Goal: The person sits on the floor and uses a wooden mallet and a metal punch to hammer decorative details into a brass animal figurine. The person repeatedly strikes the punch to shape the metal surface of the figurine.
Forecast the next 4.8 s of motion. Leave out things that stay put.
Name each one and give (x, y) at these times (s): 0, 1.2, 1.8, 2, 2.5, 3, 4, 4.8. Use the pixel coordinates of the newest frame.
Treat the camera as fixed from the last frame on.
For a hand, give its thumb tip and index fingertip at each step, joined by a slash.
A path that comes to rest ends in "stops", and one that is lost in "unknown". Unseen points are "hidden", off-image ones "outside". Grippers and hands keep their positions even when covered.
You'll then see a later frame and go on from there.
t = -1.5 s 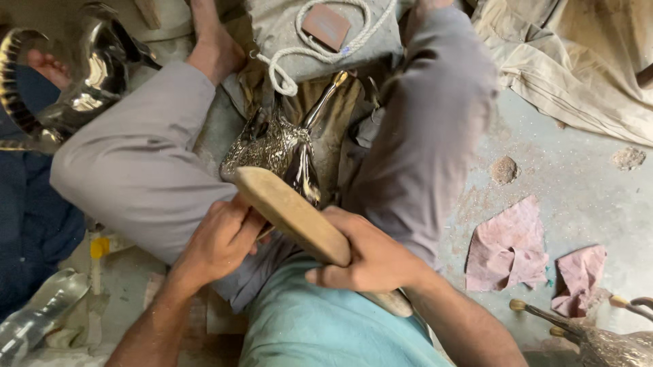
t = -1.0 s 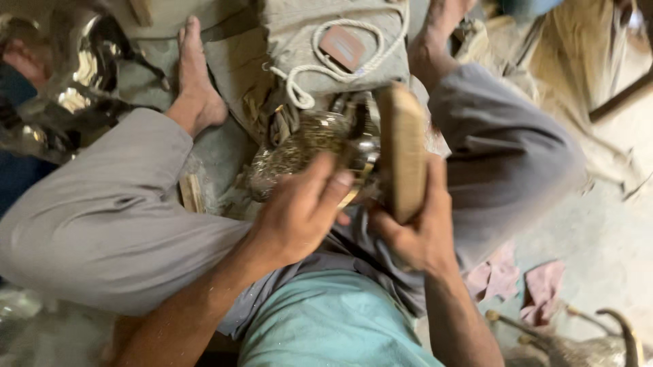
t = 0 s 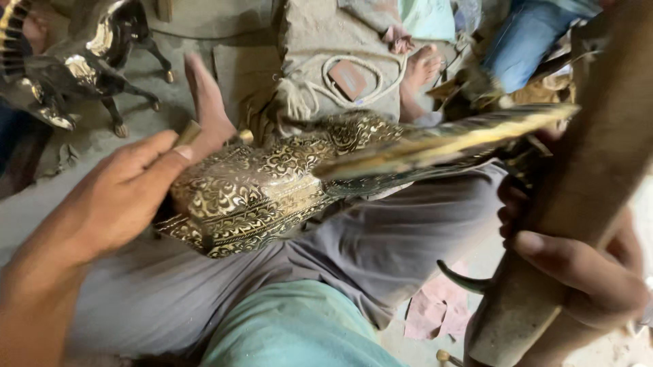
flat wooden mallet: (576, 183) (455, 137) (495, 69) (521, 111) (587, 148) (628, 107) (538, 87) outside
metal punch: (187, 136) (239, 204) (232, 202) (233, 206) (271, 125) (418, 65) (412, 81) (372, 96)
engraved brass ibex figurine: (291, 181) (309, 158) (306, 154) (302, 161) (296, 140) stops
left hand: (186, 155)/(181, 174) (248, 209)/(242, 213) (243, 209)/(235, 216) (244, 212)/(235, 218) (289, 141)/(277, 136) (421, 96)/(417, 57) (413, 101)/(411, 73) (387, 110)/(373, 104)
right hand: (530, 237)/(539, 142) (400, 159)/(407, 126) (434, 145)/(416, 113) (493, 128)/(499, 86) (532, 189)/(553, 168) (570, 172)/(603, 140) (557, 108)/(585, 61) (544, 27)/outside

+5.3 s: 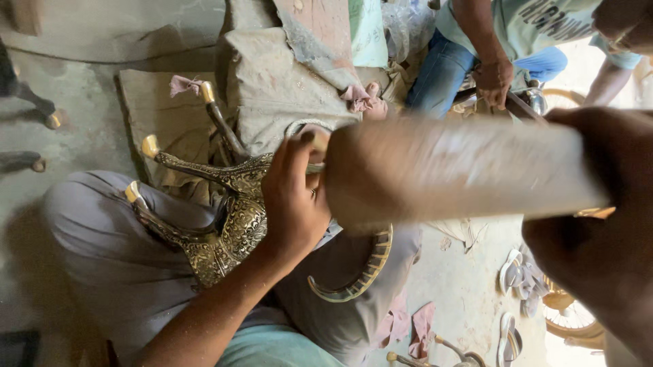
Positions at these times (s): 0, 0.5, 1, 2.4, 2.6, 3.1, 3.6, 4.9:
flat wooden mallet: (520, 171) (477, 46) (465, 61) (533, 160) (519, 167) (502, 195) (488, 226) (467, 20)
metal punch: (345, 137) (345, 125) (350, 133) (375, 167) (383, 169) (395, 184) (389, 197) (353, 106)
left hand: (351, 172)/(324, 149) (366, 148)/(344, 127) (370, 157)/(347, 131) (385, 187)/(374, 162) (390, 191)/(384, 160) (394, 203)/(403, 169) (374, 204)/(392, 189) (368, 123)/(349, 100)
right hand: (544, 176)/(558, 113) (520, 64)/(499, 40) (492, 77)/(472, 58) (529, 187)/(547, 156) (527, 198)/(536, 168) (517, 207)/(521, 192) (506, 226)/(518, 218) (500, 57)/(483, 18)

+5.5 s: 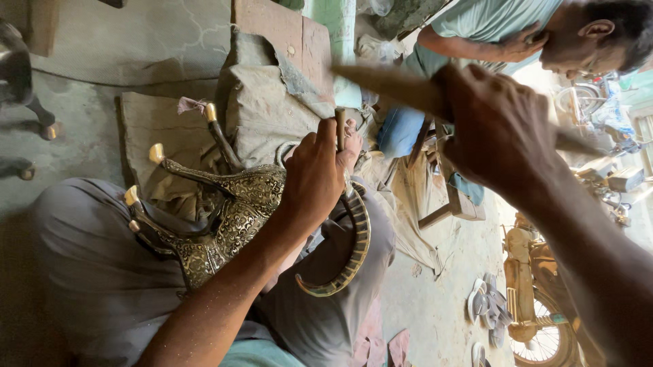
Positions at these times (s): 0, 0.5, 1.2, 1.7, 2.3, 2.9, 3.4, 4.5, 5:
flat wooden mallet: (434, 98) (439, 82) (427, 83) (439, 94) (424, 93) (408, 93) (420, 99) (418, 123) (485, 224)
metal punch: (341, 131) (344, 135) (342, 139) (339, 138) (334, 142) (330, 146) (329, 150) hidden (356, 154)
left hand: (360, 142)/(342, 126) (357, 150)/(343, 125) (355, 159)/(343, 130) (354, 159)/(338, 137) (351, 159)/(335, 145) (351, 161)/(332, 151) (350, 162)/(331, 156) (342, 174)/(330, 172) (374, 175)/(365, 159)
right hand: (458, 106)/(450, 87) (460, 107)/(451, 77) (451, 100)/(439, 77) (447, 86)/(443, 81) (441, 95)/(436, 77) (423, 93)/(422, 72) (409, 86)/(415, 82) (416, 107)/(403, 83) (482, 233)/(500, 206)

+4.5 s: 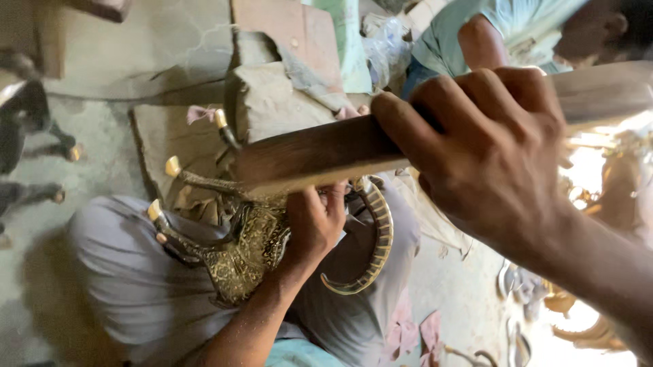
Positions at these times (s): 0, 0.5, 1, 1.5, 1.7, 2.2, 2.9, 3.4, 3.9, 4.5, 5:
flat wooden mallet: (408, 138) (492, 223) (476, 239) (483, 245) (498, 241) (484, 237) (494, 203) (490, 200) (491, 141) (458, 148) (476, 181)
metal punch: hidden (352, 165) (402, 207) (392, 211) (388, 212) (412, 203) (412, 191) (404, 164) (394, 161) (394, 160) (398, 171)
left hand: (343, 181)/(330, 179) (373, 183)/(362, 168) (396, 216)/(415, 198) (371, 207)/(400, 200) (375, 208)/(401, 200) (405, 208)/(417, 195) (414, 204)/(415, 181) (415, 184)/(405, 162) (401, 185)/(386, 164) (399, 184)/(390, 161) (402, 191)/(400, 160)
right hand: (406, 120)/(389, 98) (490, 232)/(507, 205) (481, 248)/(495, 231) (486, 234)/(501, 225) (496, 232)/(513, 223) (494, 248)/(501, 228) (500, 207)/(509, 192) (504, 215)/(504, 188) (496, 169)/(500, 148) (475, 164)/(464, 147) (485, 181)/(477, 169)

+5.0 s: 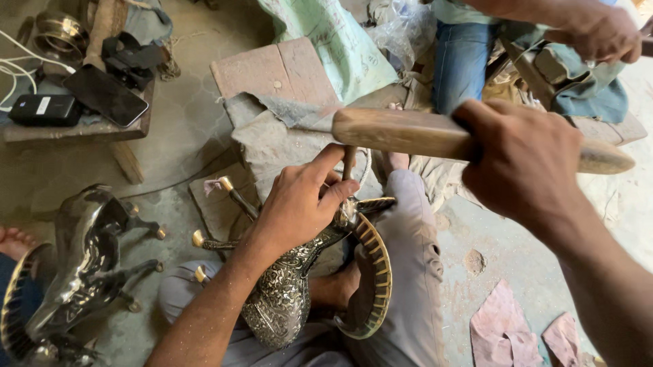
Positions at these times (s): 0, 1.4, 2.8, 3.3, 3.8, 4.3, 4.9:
flat wooden mallet: (464, 140) (374, 114) (415, 129) (375, 126) (343, 143) (342, 164) (303, 132)
metal punch: (348, 165) (299, 164) (320, 178) (300, 180) (307, 189) (304, 186) (302, 181)
left hand: (358, 183)/(349, 153) (317, 175)/(296, 154) (329, 186)/(313, 158) (326, 189)/(314, 180) (322, 190)/(313, 192) (328, 203)/(319, 199) (318, 182)/(311, 186)
right hand: (474, 136)/(461, 125) (403, 122)/(364, 88) (443, 126)/(413, 93) (414, 122)/(385, 111) (355, 124)/(350, 125) (304, 147)/(299, 141) (314, 117)/(311, 109)

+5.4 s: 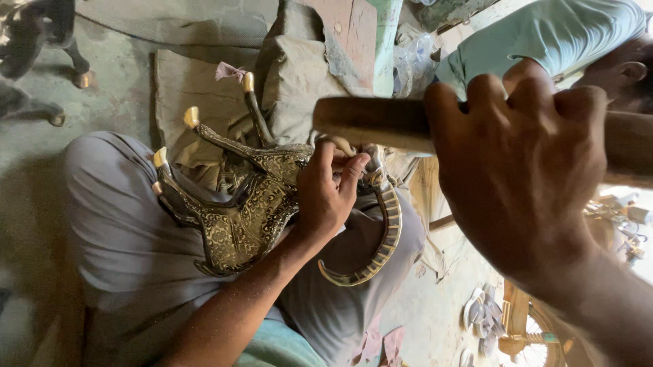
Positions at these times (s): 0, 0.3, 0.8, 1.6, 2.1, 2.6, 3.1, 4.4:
flat wooden mallet: (459, 127) (444, 125) (454, 135) (463, 146) (446, 152) (479, 193) (564, 185) (505, 197)
metal punch: (343, 146) (345, 149) (349, 155) (352, 161) (364, 159) (377, 157) (392, 155) hidden
left hand: (363, 156)/(350, 154) (363, 155)/(350, 151) (368, 160)/(356, 159) (369, 165)/(358, 157) (367, 171)/(353, 162) (361, 173)/(349, 154) (390, 174)/(398, 146) (362, 184)/(368, 167)
right hand: (446, 102)/(454, 108) (433, 112)/(446, 116) (456, 118)/(466, 126) (443, 126)/(487, 136) (475, 141)/(489, 143) (505, 194)/(509, 171) (525, 200)/(533, 191) (515, 194)/(534, 170)

